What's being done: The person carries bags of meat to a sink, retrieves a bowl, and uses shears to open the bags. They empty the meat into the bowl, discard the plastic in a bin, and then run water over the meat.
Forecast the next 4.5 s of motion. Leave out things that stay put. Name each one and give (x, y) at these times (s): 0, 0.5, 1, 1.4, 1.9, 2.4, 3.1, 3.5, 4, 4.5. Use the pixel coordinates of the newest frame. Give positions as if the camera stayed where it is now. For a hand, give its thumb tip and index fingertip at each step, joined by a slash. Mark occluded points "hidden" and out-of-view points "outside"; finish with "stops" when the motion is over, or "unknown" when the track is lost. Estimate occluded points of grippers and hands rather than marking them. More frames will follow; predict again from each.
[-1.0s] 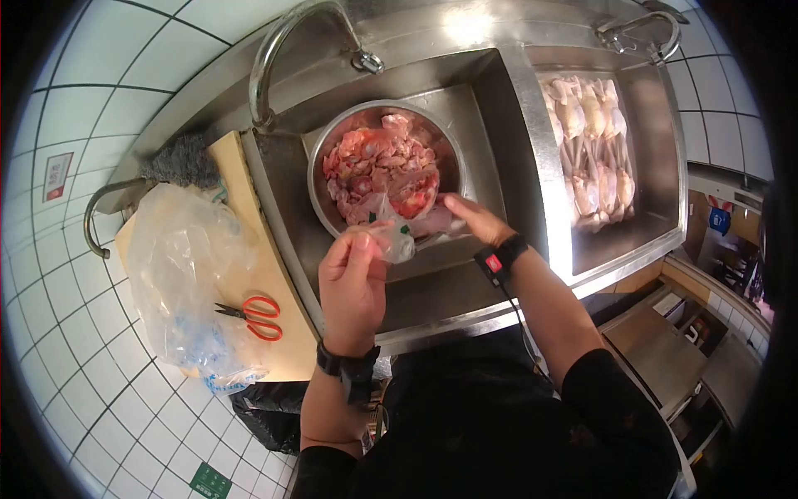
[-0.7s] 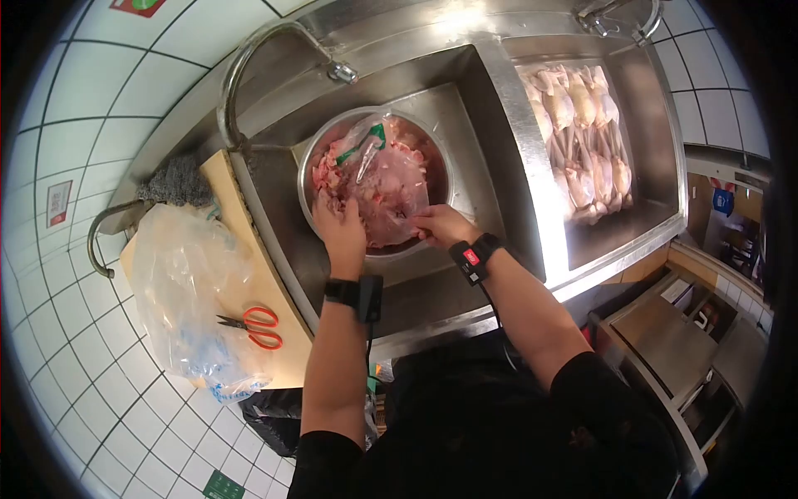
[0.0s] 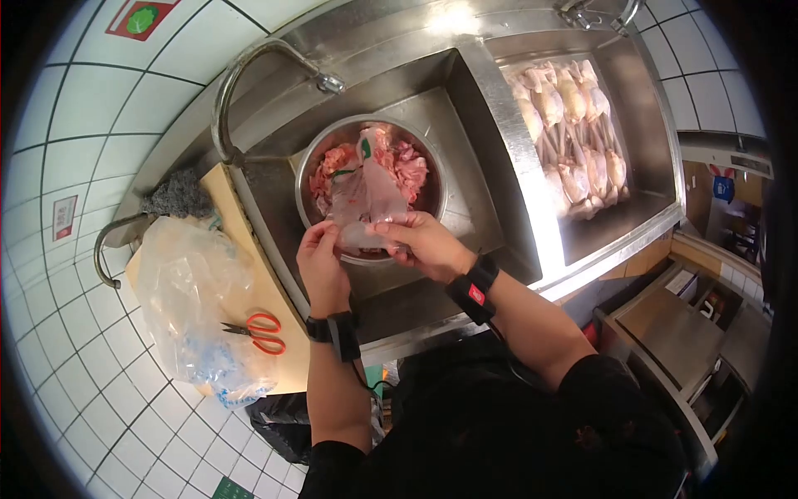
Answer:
clear plastic meat bag with green print: (367, 200) (373, 203) (290, 304) (294, 471) (318, 423) stops
curved steel gooseneck faucet: (249, 55) (249, 55) (249, 55) (249, 55) (267, 63) (260, 54) (260, 54) (260, 54) (256, 56) (257, 66)
left hand: (333, 227)/(333, 222) (333, 237)/(333, 235) (269, 400)/(265, 397) outside (263, 400)/(248, 389) (247, 178)/(254, 169) (245, 156)/(269, 146) (242, 158)/(272, 144) (232, 170)/(252, 166) (255, 302)/(251, 292)
right hand: (379, 226)/(372, 234) (404, 252)/(400, 259) (438, 249)/(442, 229) (353, 184)/(356, 156) (316, 105)/(325, 72) (310, 140)/(317, 92) (246, 145)/(248, 166) (236, 170)/(240, 171) (247, 147)/(243, 163) (284, 149)/(295, 154)

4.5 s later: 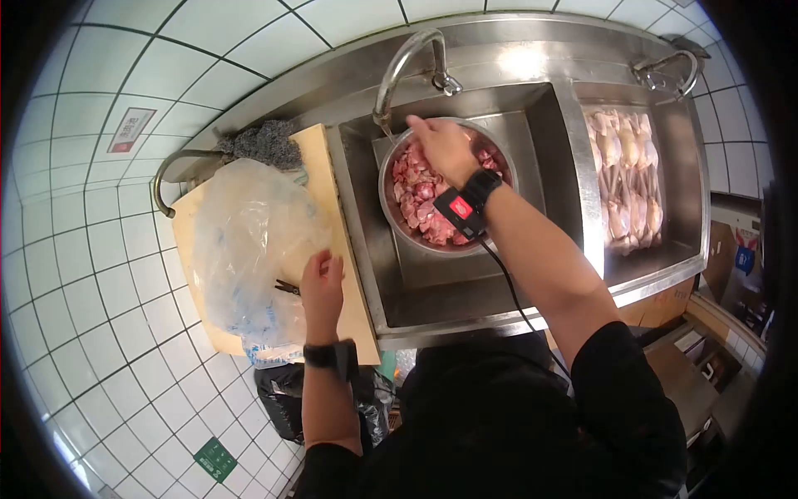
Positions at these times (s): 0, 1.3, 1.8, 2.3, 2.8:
orange-handled shears: (289, 288) (311, 296) (329, 306) (341, 315) (348, 333)
left hand: (335, 259)/(329, 250) (335, 310)/(330, 297) (362, 329)/(353, 325) (384, 330)/(360, 314) (499, 383)/(479, 376)
right hand: (408, 126)/(414, 134) (489, 188)/(501, 171) (525, 259)/(535, 241) (607, 265)/(617, 250) (645, 259)/(647, 238)

